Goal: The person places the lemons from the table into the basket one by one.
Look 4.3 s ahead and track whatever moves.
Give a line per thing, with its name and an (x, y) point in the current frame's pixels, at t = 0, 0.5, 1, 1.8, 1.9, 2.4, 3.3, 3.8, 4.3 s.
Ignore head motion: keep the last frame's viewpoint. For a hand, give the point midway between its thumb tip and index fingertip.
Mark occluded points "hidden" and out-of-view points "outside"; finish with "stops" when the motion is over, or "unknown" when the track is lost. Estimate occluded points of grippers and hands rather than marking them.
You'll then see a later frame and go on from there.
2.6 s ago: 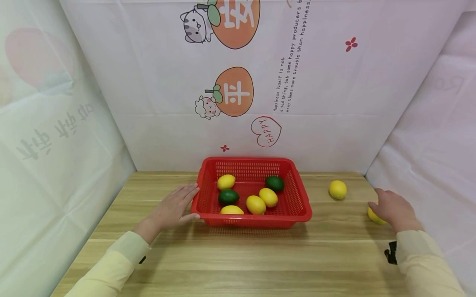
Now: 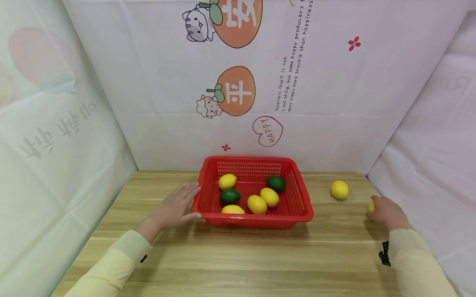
yellow lemon: (374, 208) (370, 201) (361, 195) (346, 184) (345, 183) (336, 178) (315, 175) (306, 177) (296, 180)
right hand: (376, 206) (370, 201) (361, 195) (347, 186) (346, 184) (337, 179) (316, 177) (305, 179) (296, 184)

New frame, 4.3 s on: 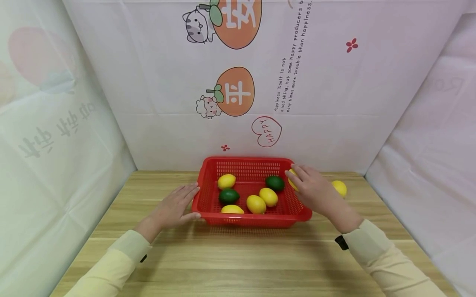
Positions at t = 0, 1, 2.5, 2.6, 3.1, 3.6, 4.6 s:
yellow lemon: (295, 180) (284, 185) (283, 191) (283, 191) (282, 194) (278, 203) (278, 203)
right hand: (295, 183) (284, 189) (283, 194) (283, 194) (283, 193) (285, 192) (289, 187)

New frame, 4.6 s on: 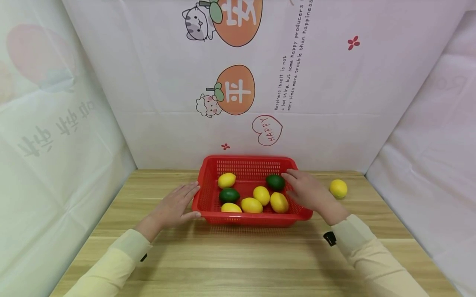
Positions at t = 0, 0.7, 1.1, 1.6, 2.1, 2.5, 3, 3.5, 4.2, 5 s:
right hand: (289, 186) (299, 178) (307, 176) (321, 172) (332, 174) (338, 176) (343, 180) (343, 184) (340, 184) (338, 185)

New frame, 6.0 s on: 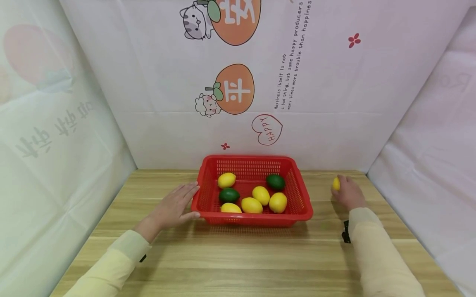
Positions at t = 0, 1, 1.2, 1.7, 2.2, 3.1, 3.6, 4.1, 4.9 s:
yellow lemon: (338, 184) (333, 167) (331, 165) (322, 160) (313, 160) (298, 164) (292, 165) (281, 168) (275, 176)
right hand: (341, 183) (335, 168) (333, 166) (326, 163) (316, 163) (301, 168) (295, 170) (284, 173) (277, 180)

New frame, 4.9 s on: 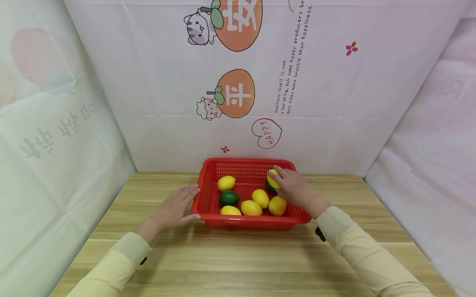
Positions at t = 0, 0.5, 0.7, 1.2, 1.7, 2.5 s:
yellow lemon: (274, 178) (273, 182) (273, 184) (271, 188) (272, 195) (272, 195)

